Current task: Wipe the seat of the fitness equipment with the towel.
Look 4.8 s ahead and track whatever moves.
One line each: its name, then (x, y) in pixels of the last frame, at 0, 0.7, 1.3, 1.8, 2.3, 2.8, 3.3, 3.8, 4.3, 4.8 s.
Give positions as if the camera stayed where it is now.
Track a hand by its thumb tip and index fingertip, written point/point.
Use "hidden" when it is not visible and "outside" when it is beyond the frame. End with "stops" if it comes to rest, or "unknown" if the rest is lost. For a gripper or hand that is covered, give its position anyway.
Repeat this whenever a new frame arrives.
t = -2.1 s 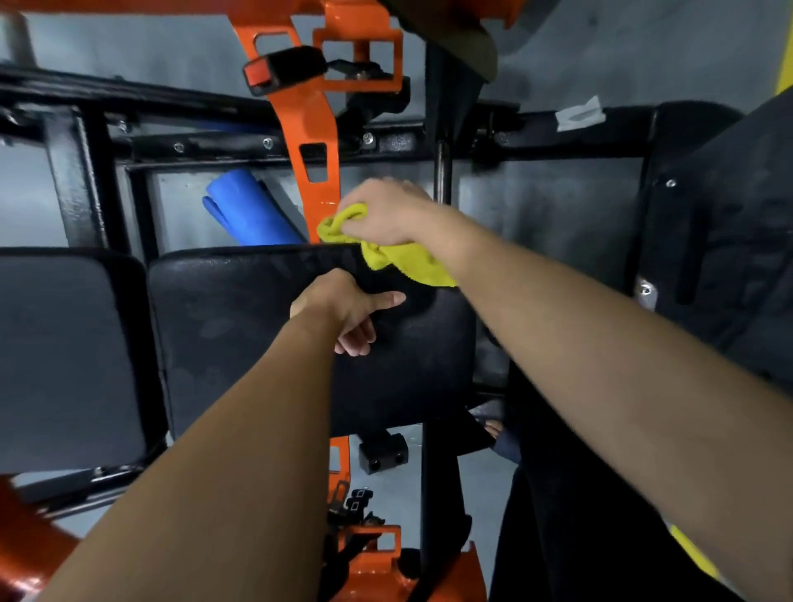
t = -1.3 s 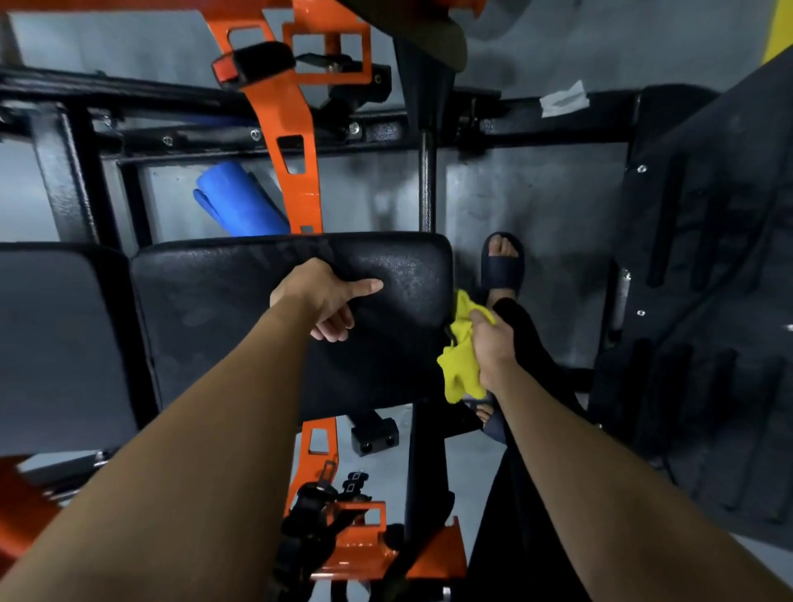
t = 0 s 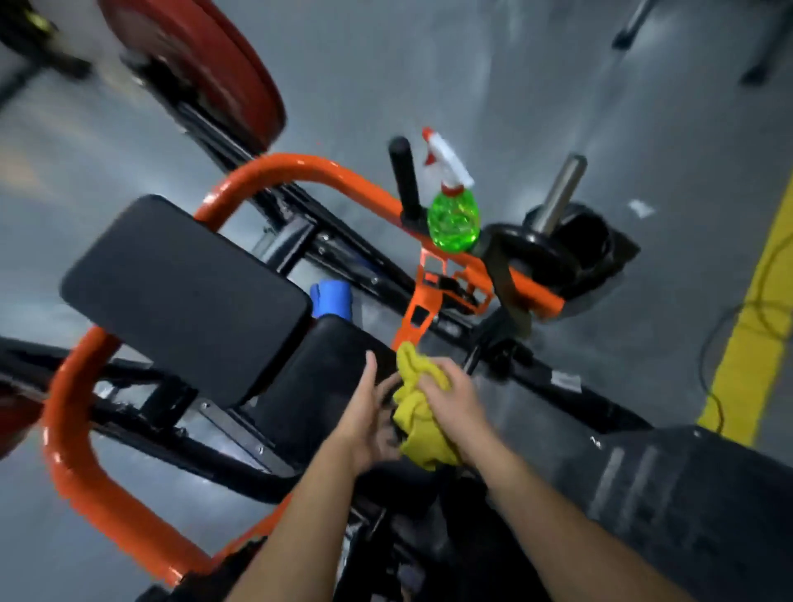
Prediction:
yellow towel: (419, 412) (230, 475) (306, 372) (295, 504) (262, 440) (344, 489) (261, 440) (386, 510) (262, 437) (382, 508)
left hand: (375, 350)/(419, 376) (184, 435)/(236, 413) (289, 338)/(308, 338) (268, 482)/(251, 504) (245, 418)/(252, 420) (320, 481)/(332, 482) (244, 432)/(251, 436) (356, 500)/(366, 497) (242, 431)/(247, 433) (359, 490)/(373, 493)
right hand: (418, 378)/(417, 372) (191, 437)/(196, 412) (288, 342)/(287, 331) (290, 425)/(316, 435) (291, 410)/(319, 414) stops

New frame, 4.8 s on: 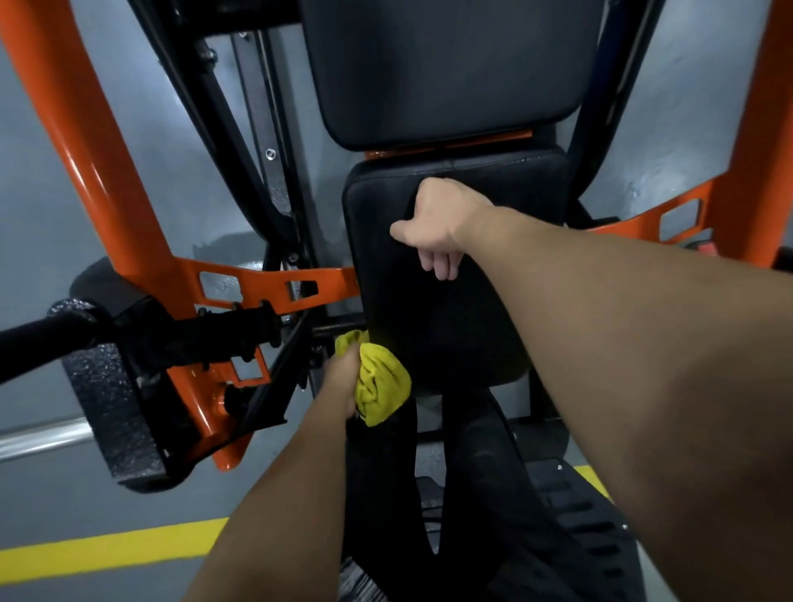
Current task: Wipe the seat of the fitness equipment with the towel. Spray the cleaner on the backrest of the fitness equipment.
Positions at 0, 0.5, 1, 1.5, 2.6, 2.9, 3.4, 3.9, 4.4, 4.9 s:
yellow towel: (377, 379) (350, 214) (367, 215) (371, 352) (610, 383) outside outside outside (670, 558) (176, 364)
green spray bottle: outside outside outside outside outside outside outside outside (734, 248) outside
left hand: (369, 342)/(378, 356) (339, 169)/(330, 186) (367, 179)/(359, 187) (355, 324)/(365, 332) (633, 287)/(645, 301) unknown
right hand: (403, 231)/(427, 267) (404, 232)/(428, 267) (406, 235)/(427, 268) (407, 230)/(427, 266) outside outside outside outside unknown

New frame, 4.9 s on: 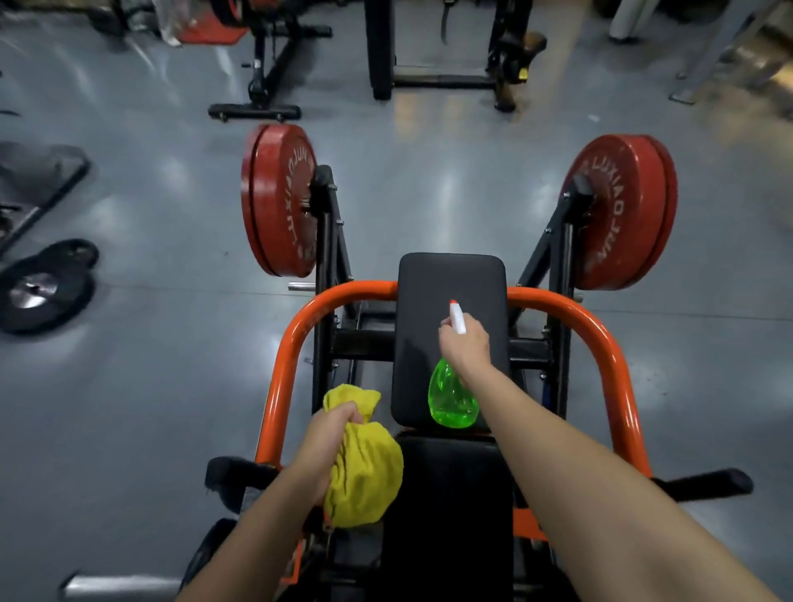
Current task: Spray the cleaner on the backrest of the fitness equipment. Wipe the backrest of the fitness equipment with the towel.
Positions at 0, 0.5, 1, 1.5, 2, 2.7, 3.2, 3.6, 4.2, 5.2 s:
yellow towel: (362, 464) (350, 459) (393, 465) (522, 507) (581, 506) (531, 448) (489, 315) (462, 281) (491, 274) (471, 273)
green spray bottle: (454, 385) (488, 425) (509, 519) (675, 580) (714, 543) (713, 535) (713, 535) hidden hidden hidden
left hand: (361, 424)/(362, 424) (348, 424)/(345, 424) (390, 431)/(398, 436) (524, 470)/(534, 472) (588, 470)/(584, 469) (536, 403)/(541, 424) (416, 298)/(414, 300) (426, 272)/(408, 254) stops
right hand: (451, 327)/(444, 329) (479, 368)/(476, 364) (507, 451)/(504, 452) (712, 550)/(694, 565) (706, 514)/(726, 543) (517, 435)/(542, 417) (489, 304)/(504, 285) (449, 289)/(457, 274) (451, 255)/(463, 253) (466, 252)/(495, 247)

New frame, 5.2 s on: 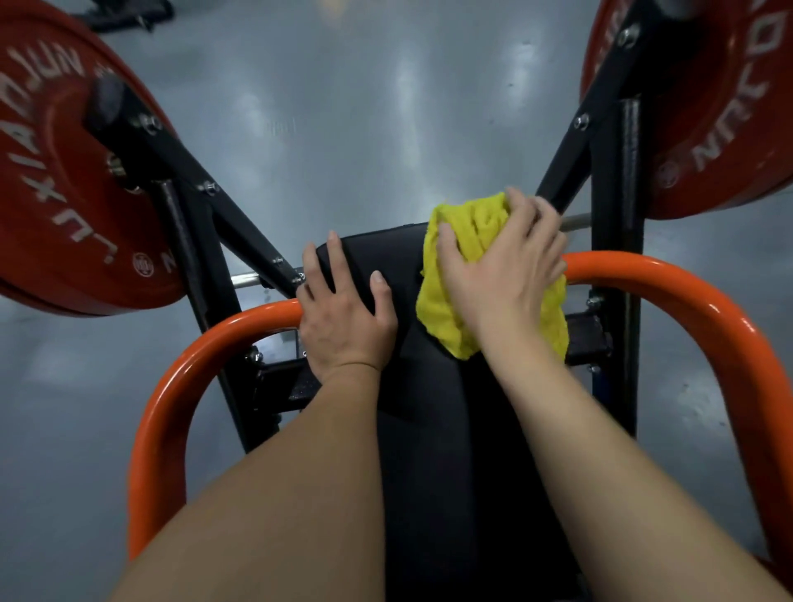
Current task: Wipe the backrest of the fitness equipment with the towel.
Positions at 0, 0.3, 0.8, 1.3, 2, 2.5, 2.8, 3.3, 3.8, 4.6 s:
yellow towel: (465, 267) (459, 292) (500, 354) (465, 284) (456, 302) (498, 408) (489, 318) (490, 376) (510, 403) (532, 429)
right hand: (446, 224)/(508, 196) (428, 336)/(498, 250) (474, 372)/(534, 345) (450, 233)/(463, 219) (460, 232)/(467, 238) (509, 378)/(499, 367) (513, 266)/(502, 271) (529, 354)/(528, 343) (445, 429)/(514, 384) (507, 447)/(533, 421)

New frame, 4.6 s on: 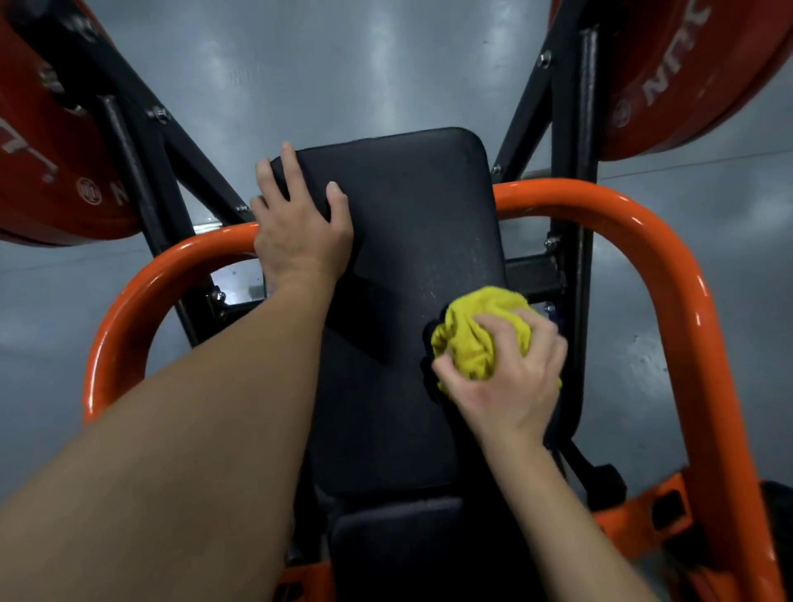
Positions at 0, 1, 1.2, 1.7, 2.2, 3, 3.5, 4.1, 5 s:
yellow towel: (478, 331) (476, 426) (478, 431) (457, 264) (481, 426) (467, 406) (424, 193) (437, 330) (431, 307)
left hand: (329, 186)/(281, 148) (370, 393)/(368, 436) (369, 393)/(370, 434) (368, 388)/(366, 431) (369, 391)/(367, 432) (368, 389)/(369, 434) (364, 390)/(369, 433) (364, 390)/(366, 434) (326, 261)/(335, 300)
right hand: (456, 348)/(480, 324) (450, 461)/(486, 398) (457, 478)/(487, 429) (426, 261)/(456, 232) (449, 440)/(472, 416) (421, 436)/(451, 409) (386, 147)/(419, 133) (381, 275)/(413, 272) (373, 241)/(424, 260)

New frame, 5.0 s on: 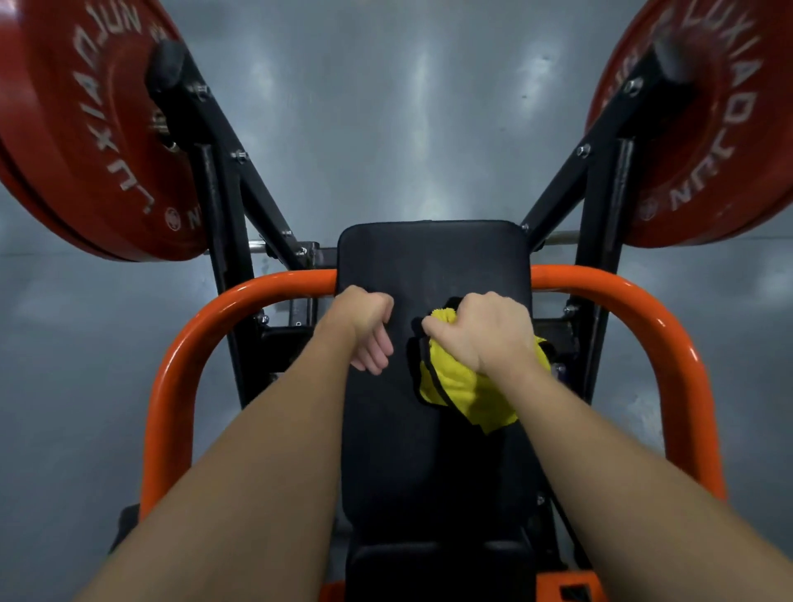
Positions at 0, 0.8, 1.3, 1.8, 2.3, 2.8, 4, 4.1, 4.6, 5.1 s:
yellow towel: (471, 379) (449, 244) (449, 387) (453, 361) (438, 359) (435, 359) (485, 247) (481, 249) (450, 461) (434, 345)
left hand: (384, 324)/(388, 358) (382, 323)/(385, 355) (384, 325)/(387, 357) (384, 323)/(387, 355) (384, 322)/(386, 353) (360, 336)/(336, 329) (345, 336)/(338, 347) (344, 336)/(336, 345) (359, 340)/(338, 344) (381, 440)/(349, 397)
right hand: (428, 314)/(469, 336) (413, 207)/(439, 185) (408, 370)/(444, 340) (409, 298)/(446, 316) (420, 330)/(453, 317) (416, 374)/(429, 325) (474, 231)/(505, 206) (472, 239)/(499, 211) (430, 478)/(456, 441) (420, 337)/(452, 305)

